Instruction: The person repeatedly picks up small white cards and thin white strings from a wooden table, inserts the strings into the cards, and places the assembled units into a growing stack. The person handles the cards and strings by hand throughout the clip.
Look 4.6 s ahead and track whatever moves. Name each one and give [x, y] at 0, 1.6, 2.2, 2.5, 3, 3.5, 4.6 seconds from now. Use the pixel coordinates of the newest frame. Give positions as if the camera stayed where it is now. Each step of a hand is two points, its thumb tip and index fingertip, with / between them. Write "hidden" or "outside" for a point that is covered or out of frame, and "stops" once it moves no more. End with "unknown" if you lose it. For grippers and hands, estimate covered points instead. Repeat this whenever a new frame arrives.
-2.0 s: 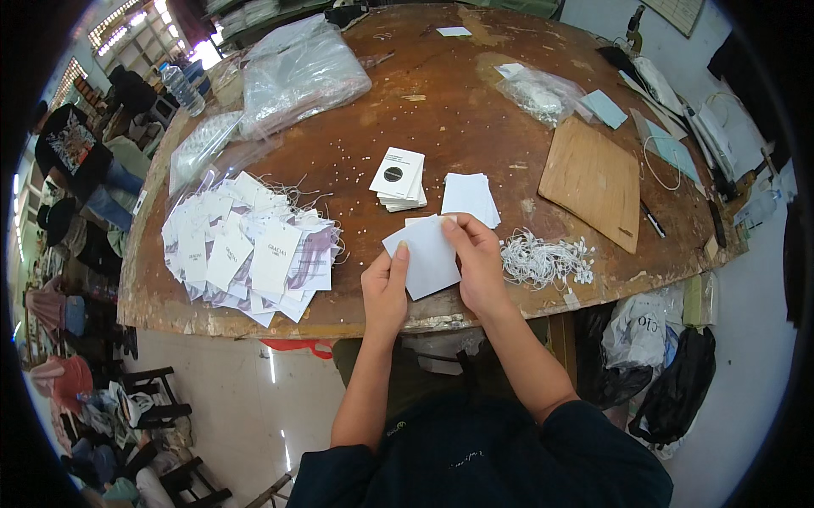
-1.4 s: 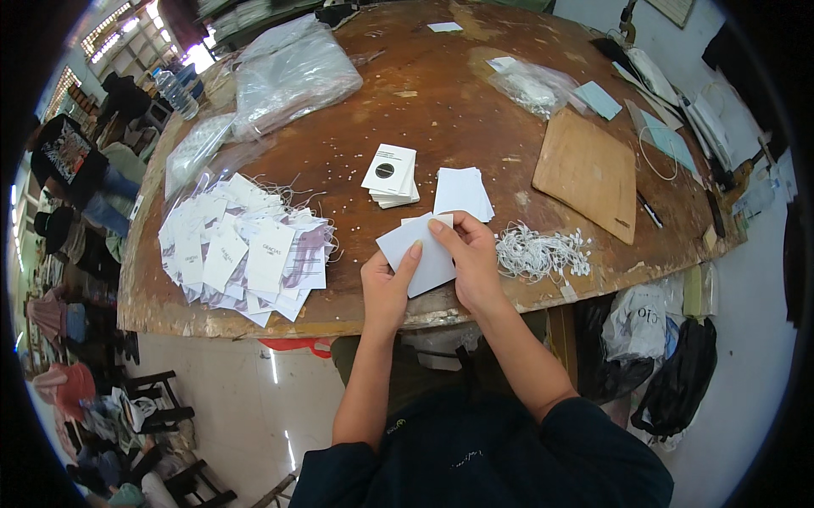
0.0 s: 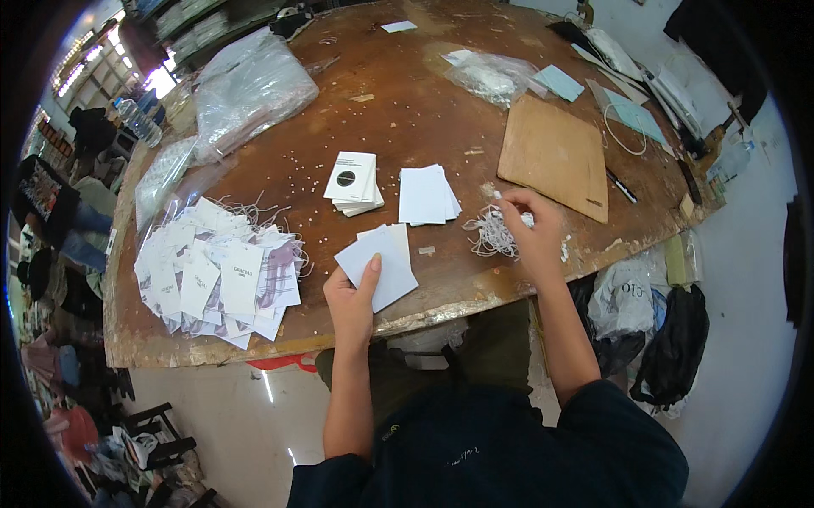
pair of white tag cards: [379, 265] [406, 286] [385, 283] stops
thin white string: hidden hidden hidden [421, 277] [474, 254] [479, 244] [391, 254]
left hand: [375, 258]/[373, 251] [387, 274]/[388, 266] [378, 276]/[374, 267] [377, 276]/[374, 267] [370, 275]/[367, 269] [371, 278]/[366, 269] [380, 280]/[371, 269]
right hand: [503, 204]/[502, 201] [471, 242]/[466, 223] [478, 230]/[476, 245] [416, 248]/[412, 245] [454, 232]/[463, 229] [479, 235]/[479, 230] [394, 255]/[397, 254]

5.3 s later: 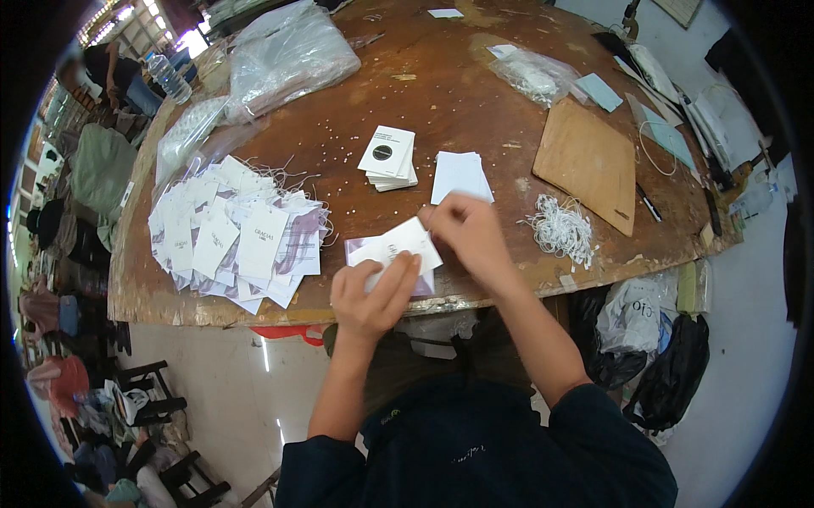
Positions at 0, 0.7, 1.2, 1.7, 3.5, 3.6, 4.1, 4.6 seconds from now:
pair of white tag cards: [394, 257] [292, 248] stops
left hand: [382, 269]/[399, 250] [409, 163]/[375, 155] [394, 167]/[366, 146] [396, 168]/[367, 144] [399, 174]/[370, 149] [393, 178]/[369, 150] [391, 172]/[367, 145] [387, 170]/[362, 151]
right hand: [434, 203]/[437, 210] [450, 218]/[454, 176] [449, 216]/[453, 178] [448, 219]/[454, 181] [449, 228]/[454, 187] [450, 227]/[454, 187] [449, 224]/[455, 183] [444, 212]/[456, 168]

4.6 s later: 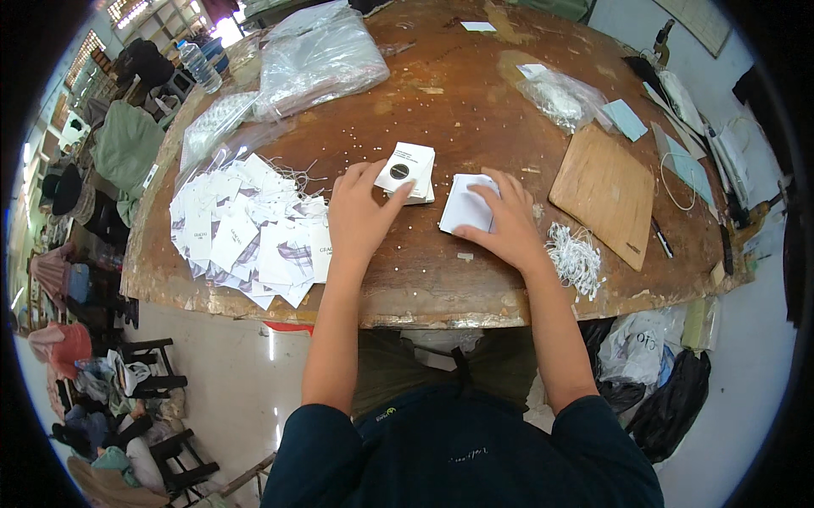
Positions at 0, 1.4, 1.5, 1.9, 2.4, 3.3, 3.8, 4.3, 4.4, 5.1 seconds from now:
printed tag with black circle: [404, 168] [407, 164] [393, 219] [399, 246] [412, 242] [439, 234] [443, 234] [443, 249] [453, 257] [470, 269]
white card with purple print: [466, 203] [466, 203] [466, 203] [466, 205] [400, 264] [410, 262] [412, 263] [412, 269] [416, 275] [439, 284]
thin white string: hidden hidden hidden hidden hidden hidden hidden hidden [556, 243] [484, 243]
left hand: [405, 185]/[383, 164] [364, 214]/[373, 201] [368, 218]/[394, 204] [395, 240]/[408, 231] [372, 237]/[406, 228] [410, 250]/[422, 245] [417, 251]/[422, 241] [415, 258]/[421, 251] [419, 266]/[424, 257] [443, 270]/[452, 261]
right hand: [457, 231]/[474, 188] [411, 202]/[412, 155] [410, 259]/[398, 200] [468, 239]/[474, 203] [415, 305]/[405, 235] [438, 230]/[433, 228] [439, 231]/[436, 230] [535, 253]/[532, 239] [538, 235]/[541, 224] [473, 282]/[466, 248]

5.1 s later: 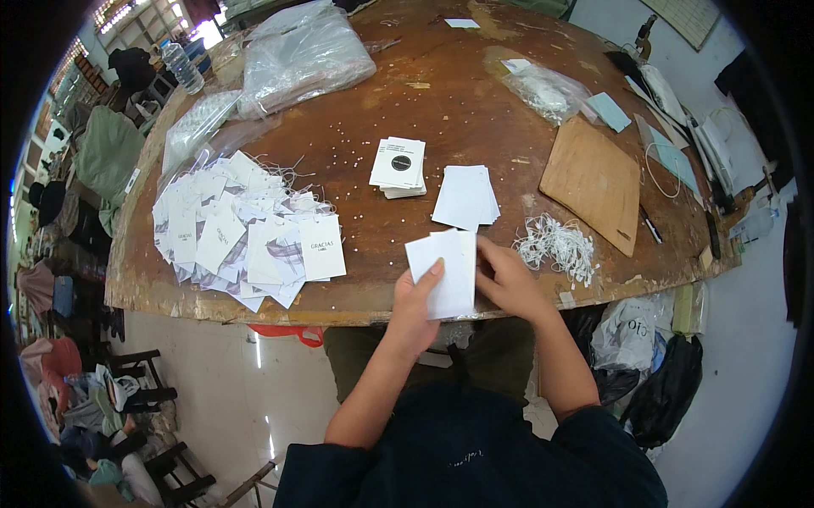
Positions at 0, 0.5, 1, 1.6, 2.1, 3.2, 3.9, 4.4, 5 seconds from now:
printed tag with black circle: [466, 260] [476, 273] [452, 246] [427, 236] [416, 252] hidden hidden hidden hidden
white card with purple print: [438, 276] [453, 285] [425, 267] [402, 270] [403, 274] hidden hidden hidden hidden
thin white string: [478, 234] [482, 238] [486, 242] [425, 252] hidden hidden hidden hidden hidden
left hand: [439, 262]/[447, 254] [455, 271]/[466, 259] [425, 258]/[427, 244] [405, 267]/[400, 254] [410, 275]/[404, 258] [299, 230]/[281, 199] [324, 222]/[310, 191] [331, 238]/[315, 207] [380, 251]/[358, 217]
right hand: [469, 274]/[460, 240] [467, 257]/[457, 226] [514, 241]/[515, 246] [434, 248]/[433, 249] [426, 255]/[426, 251] [431, 193]/[434, 193] [445, 202]/[453, 192] [405, 192]/[413, 153] [411, 201]/[416, 155]

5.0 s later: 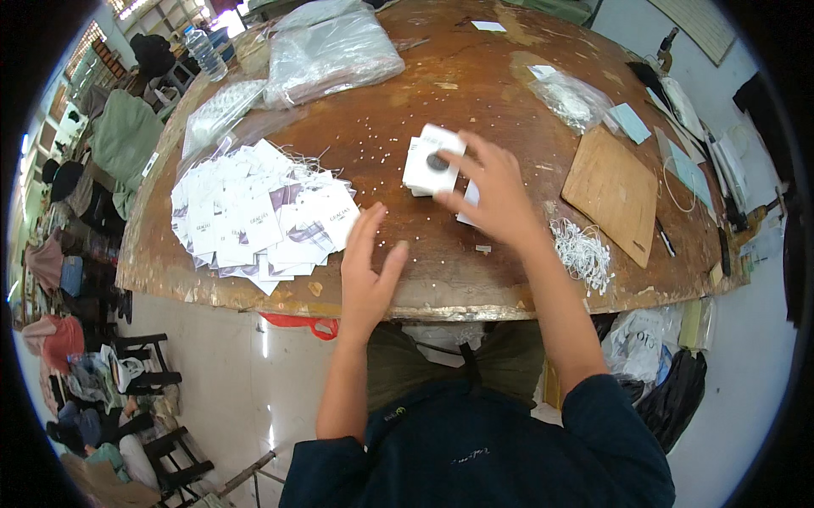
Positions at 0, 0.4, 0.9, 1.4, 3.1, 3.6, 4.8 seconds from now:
printed tag with black circle: [436, 159] [405, 264] [405, 260] [430, 232] [452, 253] [480, 286] [413, 240]
white card with purple print: [468, 206] [483, 196] [495, 180] [421, 273] [425, 276] [442, 298] [412, 275]
thin white string: hidden hidden hidden hidden [555, 247] [458, 241] hidden
left hand: [406, 247]/[385, 212] [401, 255]/[412, 240] [392, 252]/[406, 237] [418, 256]/[428, 247] [425, 265]/[427, 255] [443, 288]/[451, 270] [413, 269]/[411, 258]
right hand: [438, 200]/[444, 155] [478, 233]/[487, 192] [497, 211]/[505, 170] [442, 252]/[446, 220] [553, 244]/[557, 235] [479, 263]/[476, 260] [440, 250]/[441, 248]

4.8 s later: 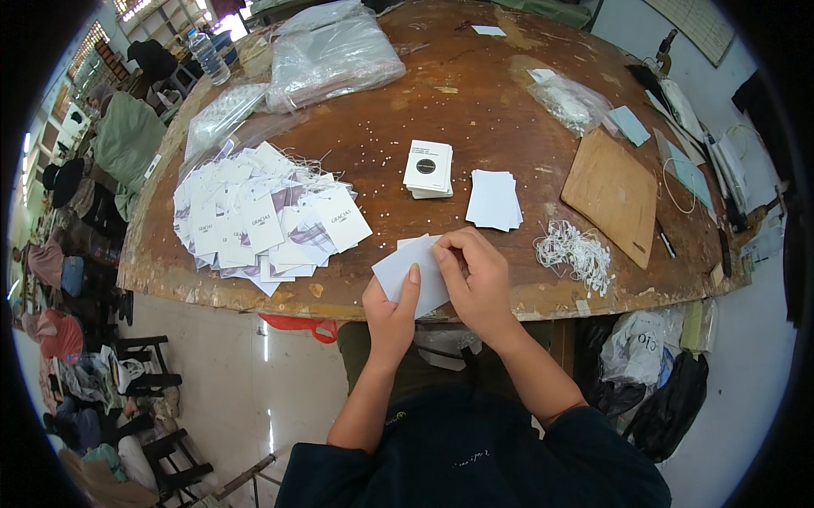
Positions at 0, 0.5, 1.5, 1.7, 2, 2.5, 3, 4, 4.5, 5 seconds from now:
printed tag with black circle: [413, 241] [416, 247] [363, 160] stops
white card with purple print: [412, 276] [422, 281] [335, 181] stops
printed tag with black circle: [427, 165] [427, 165] [433, 162] [407, 262] [410, 268] [409, 265] [447, 248] [453, 251] [458, 242] [452, 261]
plain white card: [492, 199] [492, 199] [492, 199] [492, 199] [489, 197] [501, 183] [418, 266] [421, 265] [424, 273] [420, 272]
left hand: [413, 270]/[411, 259] [410, 275]/[416, 254] [377, 277]/[360, 245] [392, 272]/[401, 247] [399, 272]/[409, 258] [396, 268]/[407, 256] [418, 266]/[423, 254] [403, 263]/[416, 250] [423, 266]/[427, 252] [423, 264]/[426, 255]
right hand: [440, 251]/[441, 249] [434, 248]/[431, 253] [435, 193]/[445, 153] [426, 292]/[417, 236] [486, 231]/[491, 189] [493, 220]/[497, 179] [441, 266]/[441, 220] [465, 234]/[454, 238] [448, 239]/[442, 243] [535, 242]/[545, 231]

